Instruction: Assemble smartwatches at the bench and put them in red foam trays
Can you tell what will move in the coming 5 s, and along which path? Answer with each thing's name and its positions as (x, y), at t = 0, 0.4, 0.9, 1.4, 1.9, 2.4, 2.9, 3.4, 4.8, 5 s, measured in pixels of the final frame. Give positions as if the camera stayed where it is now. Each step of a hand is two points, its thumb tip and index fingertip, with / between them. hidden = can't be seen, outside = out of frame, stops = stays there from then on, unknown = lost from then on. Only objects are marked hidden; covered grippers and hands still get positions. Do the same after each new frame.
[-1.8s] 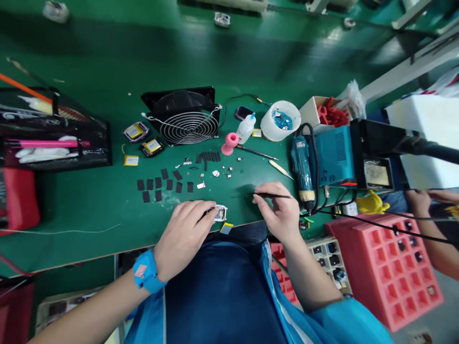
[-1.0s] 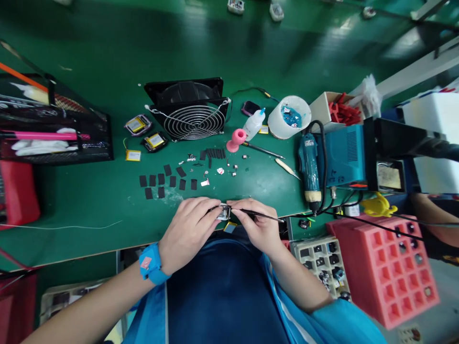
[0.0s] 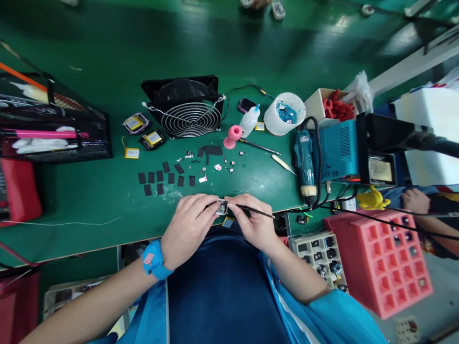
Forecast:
white smartwatch body with wired battery: (222, 207) (222, 207) (221, 207) (220, 203) (220, 203) (220, 203) (221, 206) (219, 207) (226, 203) (233, 231)
black tweezers: (252, 210) (253, 206) (255, 212) (254, 206) (251, 211) (253, 205) (253, 212) (277, 187) (264, 181) (264, 181)
left hand: (216, 212)/(222, 205) (216, 212)/(222, 205) (216, 211)/(215, 213) (216, 208)/(219, 207) (216, 208)/(216, 210) (217, 210)/(217, 208) (218, 211)/(215, 210) (218, 213)/(221, 204) (221, 210)/(227, 189) (230, 232)/(241, 217)
right hand: (232, 204)/(226, 206) (232, 203)/(225, 205) (233, 206)/(228, 207) (233, 203)/(226, 200) (232, 206)/(225, 202) (231, 202)/(224, 202) (233, 205)/(227, 206) (258, 189)/(260, 196) (225, 214)/(227, 206) (243, 239)/(242, 225)

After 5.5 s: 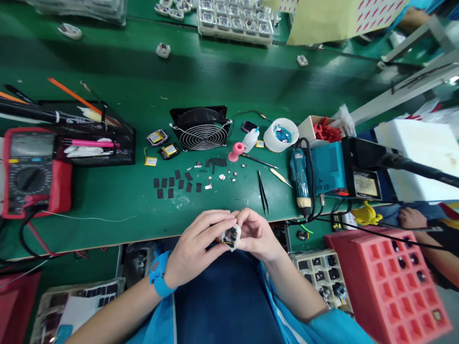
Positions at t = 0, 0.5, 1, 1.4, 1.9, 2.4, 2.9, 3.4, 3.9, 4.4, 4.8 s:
white smartwatch body with wired battery: (231, 236) (233, 240) (232, 239) (221, 218) (216, 218) (218, 211) (220, 212) stops
black tweezers: (263, 191) (263, 191) (263, 191) (263, 191) (263, 191) (263, 191) (263, 191) (263, 191) (268, 194) (251, 218) (244, 222)
left hand: (230, 240)/(239, 223) (232, 242)/(243, 226) (230, 242)/(242, 226) (210, 219)/(212, 207) (214, 212)/(217, 201) (217, 222)/(212, 221) (214, 221)/(224, 213) (215, 222)/(223, 220) stops
right hand: (239, 248)/(240, 229) (240, 252)/(243, 233) (238, 251)/(243, 232) (218, 228)/(217, 214) (222, 220)/(219, 210) (227, 221)/(224, 222) (225, 226)/(215, 225) (255, 199)/(264, 194) (257, 206)/(261, 205) (232, 215)/(230, 215) (231, 218)/(225, 219)

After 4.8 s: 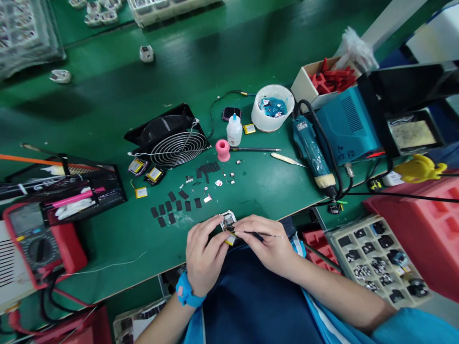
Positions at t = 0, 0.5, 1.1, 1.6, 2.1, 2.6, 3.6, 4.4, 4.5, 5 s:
black tweezers: (255, 234) (260, 233) (258, 236) (259, 235) (258, 225) (250, 219) (255, 199) (216, 193) (216, 191) (244, 206)
small black foam pad: (198, 203) (198, 203) (198, 203) (198, 203) (198, 203) (198, 203) (198, 203) (198, 203) (198, 203) (229, 230)
right hand: (239, 233)/(232, 236) (239, 233)/(235, 233) (238, 235)/(233, 239) (240, 234)/(234, 235) (243, 231)/(238, 233) (234, 230)/(232, 233) (237, 209)/(242, 204) (196, 203)/(203, 198) (195, 202)/(203, 198) (234, 215)/(240, 213)

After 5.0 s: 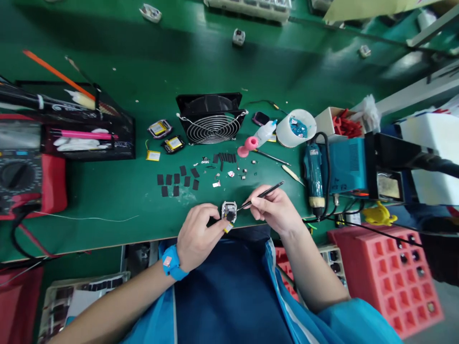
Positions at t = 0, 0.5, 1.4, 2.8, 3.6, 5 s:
black tweezers: (261, 196) (258, 192) (263, 192) (257, 212) (268, 197) (282, 199)
left hand: (224, 220)/(227, 222) (227, 220)/(230, 220) (227, 222)/(233, 219) (224, 221)/(232, 219) (223, 223)/(232, 219) (233, 225)/(233, 208)
right hand: (251, 200)/(252, 202) (243, 197)/(244, 199) (242, 199)/(245, 199) (243, 214)/(236, 214) (255, 200)/(252, 203) (241, 219)/(234, 217)

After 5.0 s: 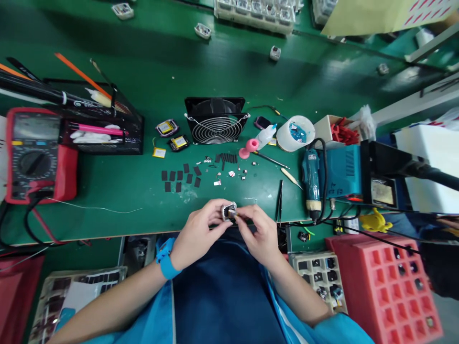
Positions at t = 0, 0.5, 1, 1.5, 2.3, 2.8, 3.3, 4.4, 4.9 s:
white smartwatch body with wired battery: (229, 211) (231, 214) (232, 222) (230, 222) (232, 215) (218, 206) (219, 203) (239, 225) (227, 216)
left hand: (231, 222)/(232, 206) (234, 220)/(233, 209) (234, 221)/(232, 212) (236, 221)/(232, 213) (233, 218)/(233, 211) (215, 214)/(219, 203) (212, 213)/(224, 208) (231, 218)/(234, 215) (233, 221)/(223, 205)
right hand: (239, 217)/(233, 214) (238, 216)/(231, 215) (237, 227)/(230, 214) (235, 230)/(228, 218) (235, 219)/(237, 219) (227, 220)/(220, 210) (226, 216)/(220, 206) (243, 230)/(246, 212) (233, 216)/(238, 208)

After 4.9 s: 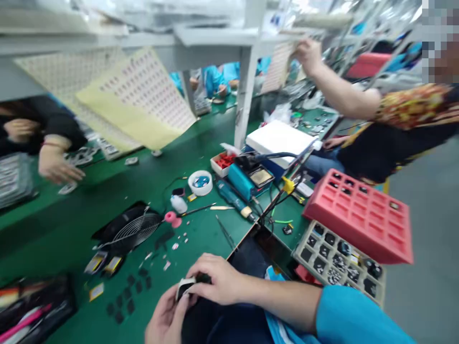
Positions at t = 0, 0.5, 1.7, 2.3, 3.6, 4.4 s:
white smartwatch body with wired battery: (186, 289) (181, 280) (186, 294) (201, 312) (218, 336) (219, 334)
black tweezers: (226, 232) hidden (227, 238) (217, 235) stops
left hand: (189, 289)/(185, 280) (188, 289)/(182, 270) (188, 297)/(185, 275) (207, 314)/(198, 302) outside/(219, 318) outside/(219, 319)
right hand: (189, 284)/(190, 273) (220, 226)/(226, 229) (216, 249)/(219, 246) (208, 317)/(209, 299) (226, 337)/(224, 315) (228, 335)/(224, 316)

